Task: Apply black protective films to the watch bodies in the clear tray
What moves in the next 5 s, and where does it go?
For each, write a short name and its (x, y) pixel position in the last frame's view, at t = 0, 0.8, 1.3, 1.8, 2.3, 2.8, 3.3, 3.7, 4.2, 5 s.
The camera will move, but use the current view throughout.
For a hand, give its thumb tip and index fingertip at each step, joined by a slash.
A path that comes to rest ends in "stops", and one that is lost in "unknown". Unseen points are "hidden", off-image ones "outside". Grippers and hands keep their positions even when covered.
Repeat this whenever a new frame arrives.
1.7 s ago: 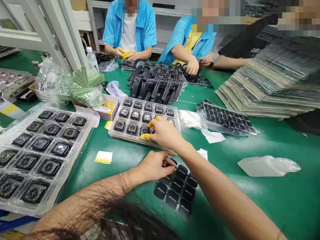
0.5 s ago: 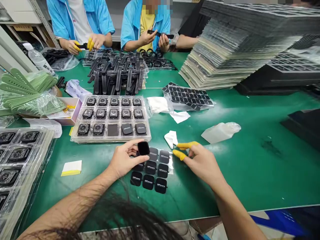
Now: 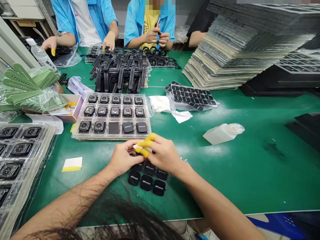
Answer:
black square watch body: (143, 146) (141, 145) (145, 150) (145, 151) (145, 152) (146, 153) (115, 127) hidden hidden (115, 127)
black square watch body: (99, 127) (99, 127) (99, 127) (99, 127) (99, 127) (99, 127) (99, 127) (100, 126) (111, 125) (145, 148)
small white wiping cloth: (139, 147) (161, 143) stops
black protective film: (164, 155) (163, 153) (147, 150) (146, 151) (146, 151) (147, 153) (115, 127) hidden hidden (115, 126)
left hand: (147, 159)/(145, 142) (147, 153)/(142, 139) (146, 158)/(147, 143) (146, 159)/(148, 144) (146, 159)/(148, 144) (147, 161)/(149, 144) (145, 159)/(143, 154) (144, 156)/(145, 145) (146, 156)/(140, 155) (148, 157)/(147, 141)
right hand: (143, 145)/(142, 144) (165, 149)/(166, 150) (145, 146)/(150, 144) (143, 147)/(148, 145) (143, 147)/(148, 145) (142, 147)/(147, 152) (112, 122)/(114, 120) (104, 128)/(105, 124) (105, 131)/(107, 126) (175, 151)/(179, 153)

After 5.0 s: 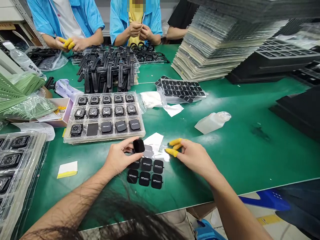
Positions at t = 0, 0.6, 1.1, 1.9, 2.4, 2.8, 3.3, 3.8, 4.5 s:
black square watch body: (138, 145) (138, 146) (140, 147) (137, 146) (134, 141) (142, 151) stops
small white wiping cloth: (154, 141) (138, 154) (142, 143) (160, 129) stops
clear sheet of black films: (146, 167) (146, 167) (146, 167) (146, 167) (152, 154) (148, 167) stops
black protective film: (148, 151) (148, 151) (148, 151) (148, 151) (154, 145) (143, 151) stops
left hand: (143, 154)/(141, 139) (142, 158)/(141, 142) (143, 156)/(141, 141) (140, 151)/(137, 139) (141, 150)/(135, 136) (140, 159)/(143, 142) stops
right hand: (168, 146)/(172, 147) (145, 148)/(139, 151) (141, 144)/(141, 146) (148, 146)/(148, 137) (158, 142)/(162, 142) (140, 148)/(145, 145) (139, 149)/(145, 144) (143, 142)/(146, 139) (138, 149)/(142, 148)

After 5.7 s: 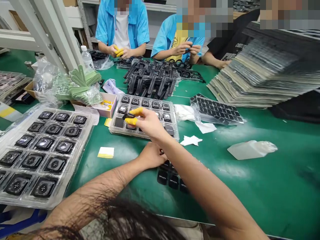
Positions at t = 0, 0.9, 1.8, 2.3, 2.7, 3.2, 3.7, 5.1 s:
black square watch body: (128, 117) (175, 150) (173, 150) (173, 148) (168, 148) (167, 151) (172, 148) hidden
small white wiping cloth: (190, 141) (190, 141) (190, 141) (188, 138) (169, 150) (164, 151) (175, 147) (192, 136)
clear sheet of black films: (173, 175) (173, 175) (173, 175) (173, 175) (173, 175) (173, 175) (173, 175) (185, 168)
right hand: (126, 120)/(129, 117) (197, 152)/(195, 153) (192, 155)/(191, 160) (190, 137)/(195, 137) (175, 148)/(173, 148) (176, 145)/(176, 148) (182, 143)/(183, 146) (182, 147)/(180, 149)

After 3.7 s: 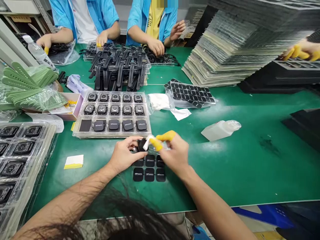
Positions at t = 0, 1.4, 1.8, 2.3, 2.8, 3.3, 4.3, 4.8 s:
black square watch body: (142, 145) hidden hidden hidden (144, 149) (146, 150) stops
small white wiping cloth: (149, 142) (164, 127) stops
clear sheet of black films: (150, 164) (154, 164) (155, 163) (157, 171) (149, 170) stops
black protective film: hidden (146, 147) (150, 143) (152, 143) (149, 150) stops
left hand: (147, 154)/(143, 139) (148, 161)/(156, 158) (149, 158)/(153, 152) (149, 164)/(155, 155) (147, 158)/(148, 143) stops
right hand: (151, 138)/(153, 140) (151, 143)/(150, 145) (154, 141)/(152, 137) (156, 137)/(158, 138) (148, 147)/(151, 143) (147, 146)/(149, 144) (145, 146)/(148, 144) (139, 153)/(146, 149)

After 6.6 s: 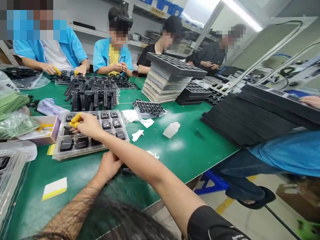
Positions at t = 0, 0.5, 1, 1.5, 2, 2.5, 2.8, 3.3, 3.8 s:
black square watch body: (69, 129) (69, 133) (87, 136) (124, 154) (125, 153) (131, 154) (127, 152) (124, 156) (126, 155)
left hand: (123, 158)/(123, 157) (126, 160)/(125, 156) (126, 158)/(124, 157) (130, 159)/(121, 146) (131, 161)/(123, 148) (128, 157)/(120, 145) (134, 166)/(121, 144) (132, 162)/(125, 150) (132, 162)/(127, 150)

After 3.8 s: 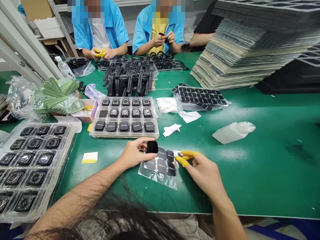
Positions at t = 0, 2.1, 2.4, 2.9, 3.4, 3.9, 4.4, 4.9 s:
small white wiping cloth: (171, 130) (152, 146) (153, 146) (156, 148) (152, 150) (149, 150) (164, 141) (181, 133)
right hand: (182, 156)/(187, 157) (159, 149)/(152, 151) (159, 148)/(151, 148) (155, 146)/(149, 146) (156, 146)/(150, 147) (162, 148)/(152, 152) (162, 144)/(157, 144) (179, 137)/(175, 130)

